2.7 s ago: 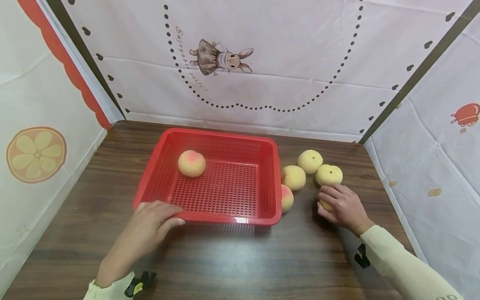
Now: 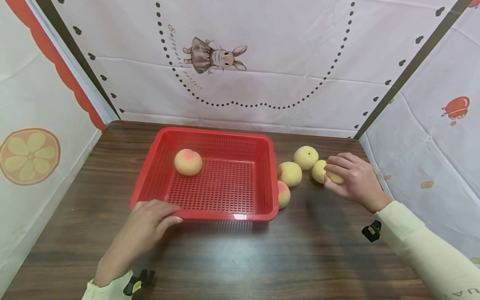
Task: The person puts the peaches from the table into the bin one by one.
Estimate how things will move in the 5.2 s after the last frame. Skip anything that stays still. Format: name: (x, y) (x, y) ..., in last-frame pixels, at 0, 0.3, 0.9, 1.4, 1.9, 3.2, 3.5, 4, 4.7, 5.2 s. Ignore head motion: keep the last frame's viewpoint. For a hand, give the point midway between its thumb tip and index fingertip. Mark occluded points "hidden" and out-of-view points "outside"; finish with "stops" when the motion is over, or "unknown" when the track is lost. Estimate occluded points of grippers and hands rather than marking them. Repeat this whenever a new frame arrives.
yellow peach: (337, 172) (339, 170) (341, 164) (340, 159) (333, 155) (319, 148) (314, 147) (303, 143) (286, 139) (273, 138)
right hand: (316, 171) (316, 169) (318, 164) (316, 159) (310, 155) (296, 149) (291, 147) (281, 143) (263, 141) (250, 140)

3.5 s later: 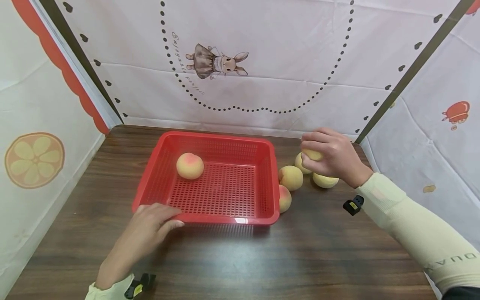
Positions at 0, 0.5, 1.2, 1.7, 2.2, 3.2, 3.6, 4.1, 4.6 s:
yellow peach: (314, 151) (304, 147) (287, 143) (274, 141) (267, 142) (245, 142) (238, 141) (228, 141) (224, 139)
right hand: (292, 151) (282, 147) (264, 144) (251, 144) (245, 144) (224, 145) (217, 146) (207, 144) (203, 143)

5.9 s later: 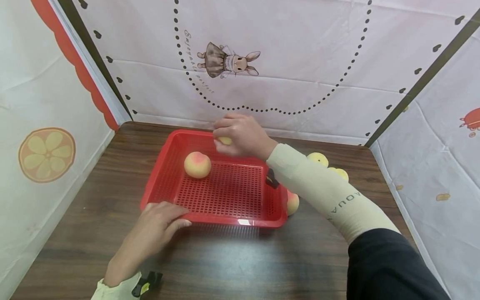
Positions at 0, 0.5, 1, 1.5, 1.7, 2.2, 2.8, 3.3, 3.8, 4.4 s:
yellow peach: (227, 137) (224, 135) (221, 133) (221, 133) (220, 135) (220, 137) (221, 141) (222, 143) (223, 145) (223, 149)
right hand: (206, 140) (204, 137) (200, 135) (200, 135) (199, 136) (200, 139) (202, 143) (203, 146) (204, 147) (203, 150)

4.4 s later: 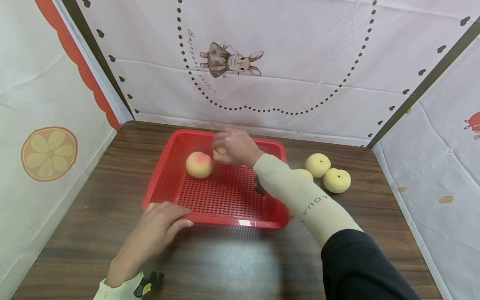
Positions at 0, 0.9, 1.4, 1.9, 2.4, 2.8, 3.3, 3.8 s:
yellow peach: (225, 149) (225, 155) (226, 158) (227, 162) (227, 163) (226, 165) stops
right hand: (205, 150) (204, 156) (206, 160) (206, 164) (207, 166) stops

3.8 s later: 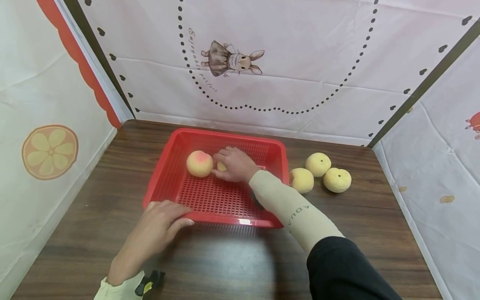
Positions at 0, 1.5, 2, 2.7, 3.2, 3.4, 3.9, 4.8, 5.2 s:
right hand: (204, 167) (204, 163) (208, 158) (212, 158) (214, 158) (217, 157) (228, 156) (248, 159) (262, 159)

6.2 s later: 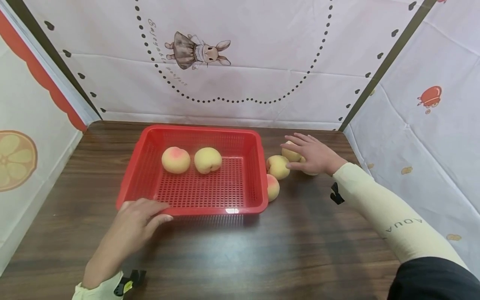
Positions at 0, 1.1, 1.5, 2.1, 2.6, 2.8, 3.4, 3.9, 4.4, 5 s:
yellow peach: (311, 166) (311, 166) (311, 163) (310, 163) (309, 163) (309, 163) (312, 162) (315, 160) (316, 156) (318, 152)
right hand: (274, 156) (295, 157) (295, 159) (294, 163) (295, 165) (295, 165) (297, 162) (300, 162) (301, 158) (303, 156)

